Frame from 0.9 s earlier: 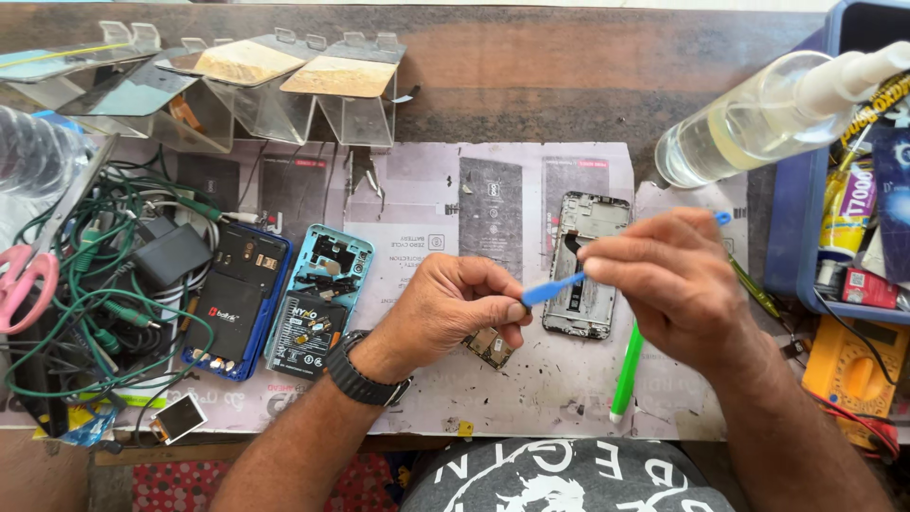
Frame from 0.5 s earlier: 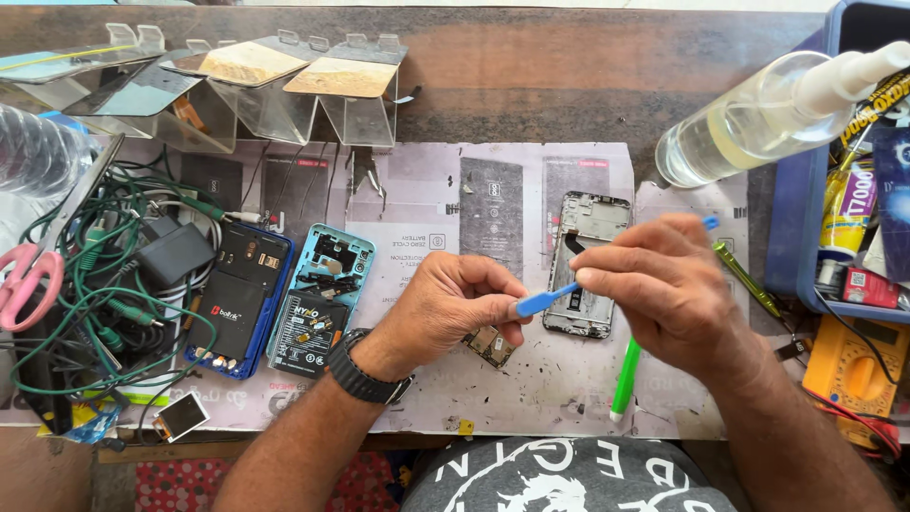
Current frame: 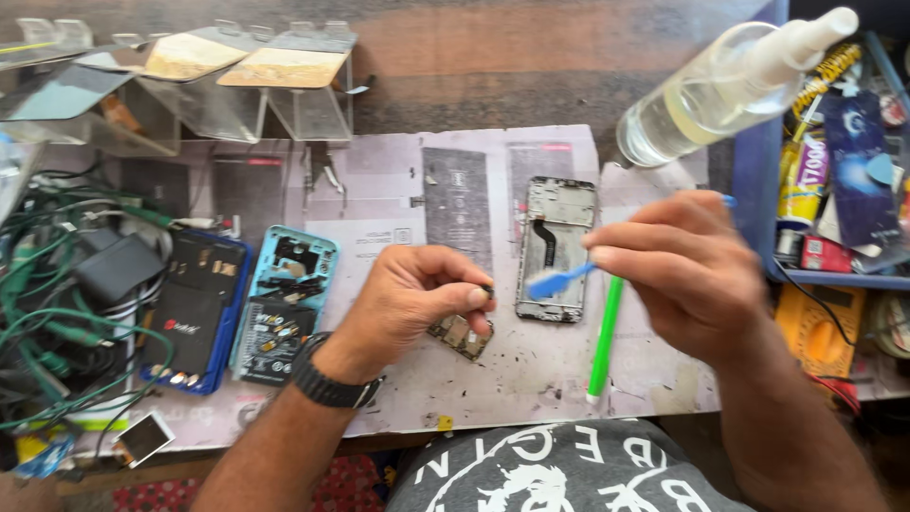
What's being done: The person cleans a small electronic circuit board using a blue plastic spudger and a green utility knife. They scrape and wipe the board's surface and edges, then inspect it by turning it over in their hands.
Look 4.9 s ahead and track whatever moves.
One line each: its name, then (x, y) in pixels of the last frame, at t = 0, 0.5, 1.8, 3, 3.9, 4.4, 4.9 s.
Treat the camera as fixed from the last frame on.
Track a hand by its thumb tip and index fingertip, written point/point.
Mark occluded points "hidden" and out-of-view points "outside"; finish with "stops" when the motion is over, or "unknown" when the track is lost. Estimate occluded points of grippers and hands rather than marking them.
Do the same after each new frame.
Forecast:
blue toothbrush: (589, 267) (659, 295) (634, 285) stops
small phone circuit board: (462, 334) (462, 334) (451, 339) (476, 357) (460, 311) (466, 316) (464, 320)
tiny dark phone component: (486, 290) (491, 281) (512, 279) (517, 299) (505, 286) (517, 294) (504, 309)
left hand: (478, 294)/(486, 289) (477, 284)/(487, 273) (457, 339)/(427, 288) (475, 361)/(464, 336) (458, 314)/(461, 274) (468, 318)/(479, 282) (469, 312)/(483, 289)
right hand: (607, 259)/(600, 257) (654, 325)/(668, 311) (531, 277)/(510, 265) (524, 303)/(519, 285) (523, 294)/(512, 274) (527, 308)/(519, 285) (521, 317)/(509, 306)

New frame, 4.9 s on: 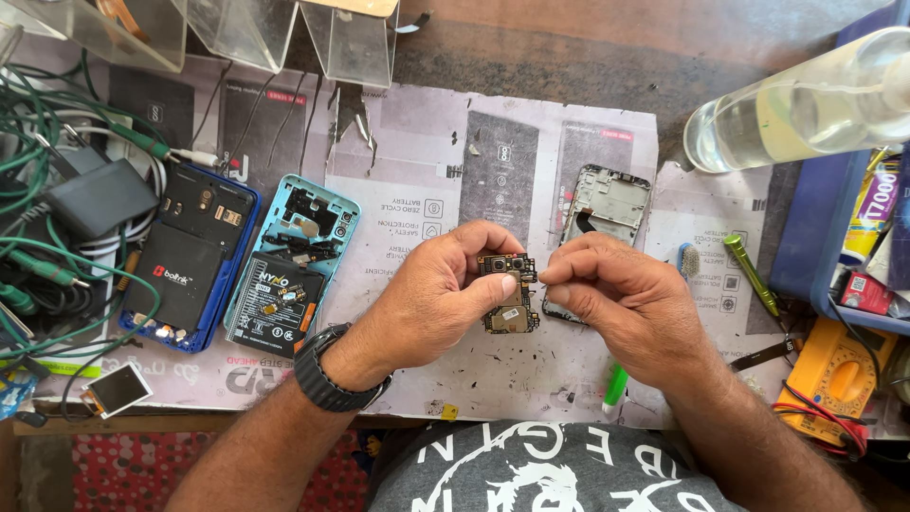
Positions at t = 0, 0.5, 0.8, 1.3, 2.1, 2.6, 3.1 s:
left hand: (513, 285)/(527, 262) (519, 286)/(525, 258) (518, 290)/(534, 266) (519, 304)/(532, 260) (513, 300)/(522, 252) (519, 296)/(526, 244) (514, 291)/(526, 245)
right hand: (560, 296)/(551, 283) (559, 299)/(569, 252) (559, 299)/(570, 249) (552, 304)/(568, 247) (547, 303)/(557, 259) (544, 299)/(557, 254) (544, 294)/(558, 251)

